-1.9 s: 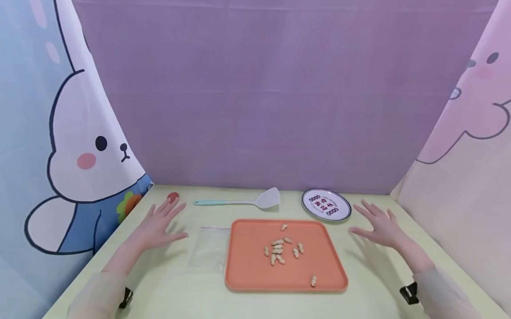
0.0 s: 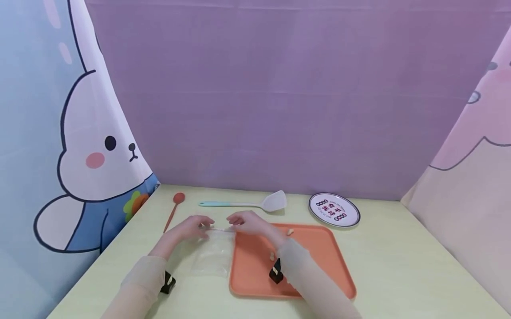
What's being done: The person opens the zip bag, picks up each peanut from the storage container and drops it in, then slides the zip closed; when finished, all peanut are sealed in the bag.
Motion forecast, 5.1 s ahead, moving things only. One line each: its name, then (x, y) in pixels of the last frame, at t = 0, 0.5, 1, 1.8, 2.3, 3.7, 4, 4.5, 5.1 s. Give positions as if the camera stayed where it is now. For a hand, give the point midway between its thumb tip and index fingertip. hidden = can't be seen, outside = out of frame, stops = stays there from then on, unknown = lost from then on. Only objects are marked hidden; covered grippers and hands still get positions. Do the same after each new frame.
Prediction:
clear plastic zip bag: (213, 253) (213, 254) (209, 255) (210, 245) (212, 242) (221, 232) (221, 230) (221, 222) (222, 225)
left hand: (210, 231) (207, 236) (204, 230) (213, 214) (224, 222) (216, 226) (218, 221) (216, 216) (214, 222)
right hand: (227, 224) (223, 231) (221, 234) (223, 226) (225, 225) (237, 217) stops

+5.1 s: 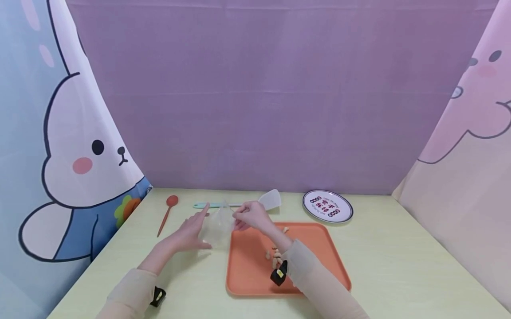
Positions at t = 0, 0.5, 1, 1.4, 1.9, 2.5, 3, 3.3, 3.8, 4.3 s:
peanut in shell: hidden hidden hidden (302, 251) (302, 251) (302, 251) (303, 256) (303, 254) (297, 235) (274, 223)
left hand: (209, 224) (222, 217) (220, 219) (219, 220) (219, 222) (220, 224) stops
right hand: (231, 217) (226, 220) (231, 220) (258, 217) (288, 231) (302, 248) (303, 256) (305, 256) (299, 237) (273, 224)

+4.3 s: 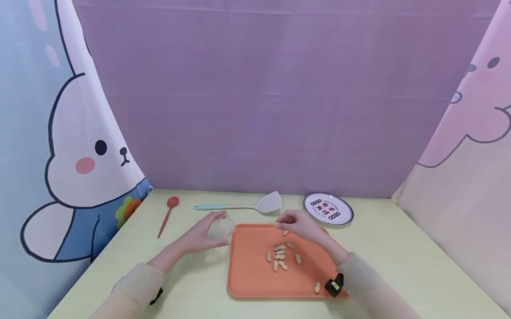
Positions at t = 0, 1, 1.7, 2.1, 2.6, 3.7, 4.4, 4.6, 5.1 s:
peanut in shell: (276, 224) (229, 223) hidden hidden hidden hidden hidden hidden hidden
peanut in shell: (318, 287) (318, 287) (318, 287) (318, 287) (318, 287) (318, 288) (312, 279) (312, 279) (299, 261)
right hand: (275, 226) (229, 225) (232, 225) (247, 226) (278, 235) (318, 289) (314, 280) (313, 280) (299, 263)

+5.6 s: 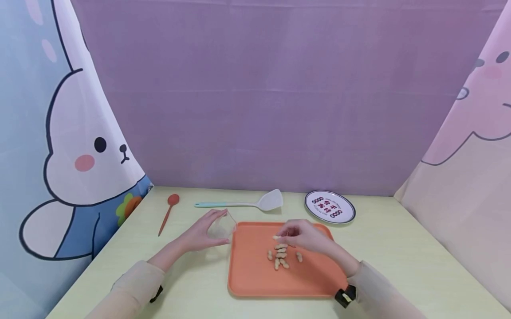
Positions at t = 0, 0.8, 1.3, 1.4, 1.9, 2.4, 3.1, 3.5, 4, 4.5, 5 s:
peanut in shell: (277, 237) (240, 223) (230, 224) hidden hidden hidden hidden hidden hidden hidden hidden
right hand: (277, 241) (239, 223) (229, 224) (229, 223) (233, 224) (252, 226) (286, 244) (299, 254) (298, 256) (301, 261) (302, 261)

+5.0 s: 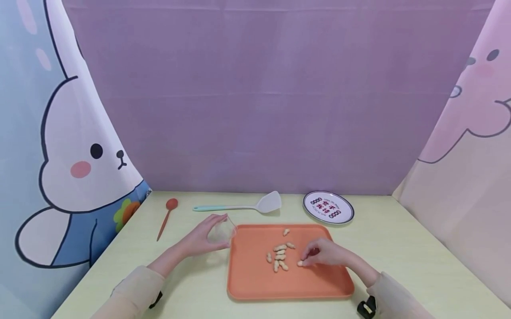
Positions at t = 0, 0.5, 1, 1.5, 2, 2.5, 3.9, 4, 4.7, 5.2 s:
peanut in shell: (301, 263) (300, 259) (282, 241) (250, 224) hidden hidden hidden hidden hidden hidden
right hand: (301, 263) (302, 262) (282, 243) (249, 225) (230, 228) (237, 225) (286, 230) (286, 231) (288, 234) (288, 226)

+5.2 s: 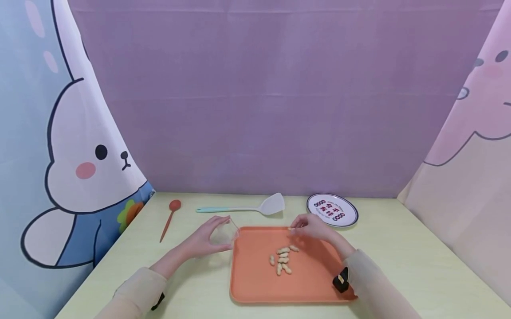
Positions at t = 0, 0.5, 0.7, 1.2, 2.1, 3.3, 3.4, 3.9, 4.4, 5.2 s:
peanut in shell: (291, 229) (276, 226) (265, 226) (241, 229) hidden hidden hidden hidden hidden hidden
right hand: (291, 231) (274, 226) (265, 227) (242, 229) (232, 232) (281, 231) (284, 232) (292, 247) stops

